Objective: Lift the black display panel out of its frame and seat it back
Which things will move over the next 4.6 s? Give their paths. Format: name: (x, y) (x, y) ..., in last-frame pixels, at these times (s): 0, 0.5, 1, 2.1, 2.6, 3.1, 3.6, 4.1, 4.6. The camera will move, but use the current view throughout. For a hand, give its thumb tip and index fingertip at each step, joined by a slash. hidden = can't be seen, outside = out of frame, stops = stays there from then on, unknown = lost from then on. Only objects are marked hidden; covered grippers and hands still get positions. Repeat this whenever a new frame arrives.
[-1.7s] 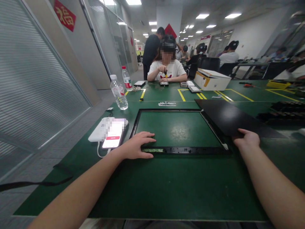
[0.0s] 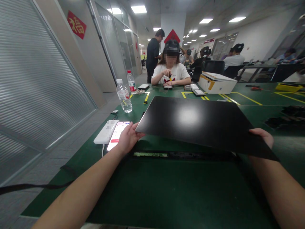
black display panel: (198, 120) (180, 122) (174, 121) (174, 125) (176, 128) (177, 129) stops
left hand: (136, 121)/(144, 124) (133, 123)/(136, 115) (130, 123)/(131, 115) (137, 129)/(132, 122) (142, 132)/(135, 125) (143, 132)/(137, 127) (145, 133)/(139, 128) stops
right hand: (246, 131)/(246, 125) (227, 133)/(221, 125) (229, 129)/(225, 122) (225, 126)/(219, 125) (226, 126)/(221, 126) (226, 127)/(222, 127) (221, 130)/(218, 131) (219, 131)/(217, 132) (218, 132)/(217, 133)

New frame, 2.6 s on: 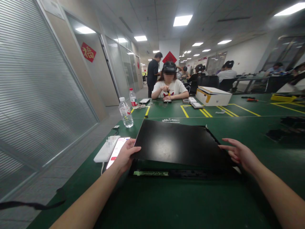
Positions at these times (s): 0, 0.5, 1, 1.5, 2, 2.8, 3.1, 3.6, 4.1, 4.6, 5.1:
left hand: (143, 149)/(136, 142) (144, 149)/(138, 143) (146, 150)/(140, 145) (146, 150)/(140, 145) (146, 150)/(140, 145) (146, 151)/(144, 140) stops
right hand: (227, 140)/(222, 140) (226, 141)/(223, 141) (222, 144)/(220, 145) (220, 145)/(219, 147) (219, 146)/(219, 147) (220, 146)/(220, 147) (220, 148)/(219, 147) (219, 148)/(218, 146) (221, 148)/(219, 147) (224, 151)/(220, 148) (226, 154)/(219, 148)

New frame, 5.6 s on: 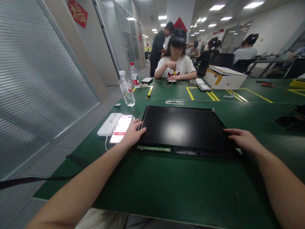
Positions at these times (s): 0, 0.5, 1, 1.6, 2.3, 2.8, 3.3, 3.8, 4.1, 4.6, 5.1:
left hand: (145, 128)/(144, 124) (146, 131)/(146, 127) (147, 132)/(146, 125) (148, 144)/(153, 136) (147, 144)/(154, 139) (148, 143)/(152, 138) (141, 130)/(144, 126) (146, 132)/(146, 124) (147, 132)/(147, 126) (147, 132)/(148, 125) (151, 135)/(148, 126)

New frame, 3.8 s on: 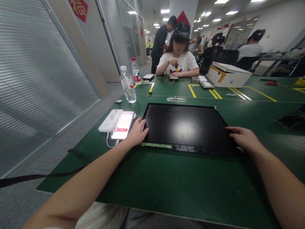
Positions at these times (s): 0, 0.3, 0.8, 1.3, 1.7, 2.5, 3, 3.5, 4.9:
left hand: (148, 129)/(148, 121) (148, 129)/(148, 123) (148, 129)/(149, 121) (152, 132)/(150, 123) (155, 135)/(153, 123) (155, 135)/(154, 126) (155, 136)/(155, 127) (143, 126)/(148, 121) (144, 126)/(148, 123)
right hand: (230, 135)/(224, 129) (231, 135)/(224, 129) (230, 134)/(224, 129) (229, 133)/(224, 128) (217, 137)/(218, 123) (218, 146)/(216, 124) (218, 146)/(215, 125) (226, 131)/(224, 126) (229, 136)/(224, 129)

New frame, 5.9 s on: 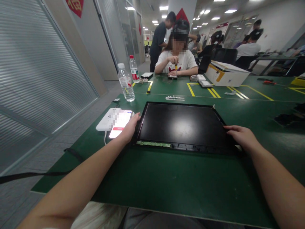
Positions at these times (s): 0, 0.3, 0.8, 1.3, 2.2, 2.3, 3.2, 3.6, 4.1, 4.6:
left hand: (138, 115)/(142, 113) (140, 115)/(145, 115) (139, 127)/(146, 121) (140, 128)/(147, 122) (139, 127)/(145, 120) (139, 127)/(145, 119) (144, 124)/(145, 118) (146, 125)/(144, 116) (148, 125)/(148, 119) (149, 124)/(147, 115)

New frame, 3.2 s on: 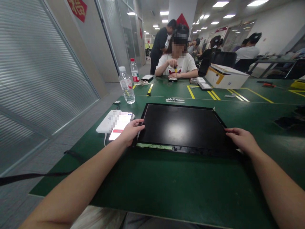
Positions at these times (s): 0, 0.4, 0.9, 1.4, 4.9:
black display panel: (183, 125) (183, 125) (184, 126) (184, 125) (260, 114)
left hand: (145, 126)/(145, 120) (146, 127)/(144, 119) (148, 127)/(148, 121) (149, 127)/(147, 118) (160, 147)/(161, 127)
right hand: (227, 133)/(224, 131) (226, 133)/(224, 132) (226, 133)/(224, 132) (226, 133)/(224, 132) (274, 124)/(285, 129)

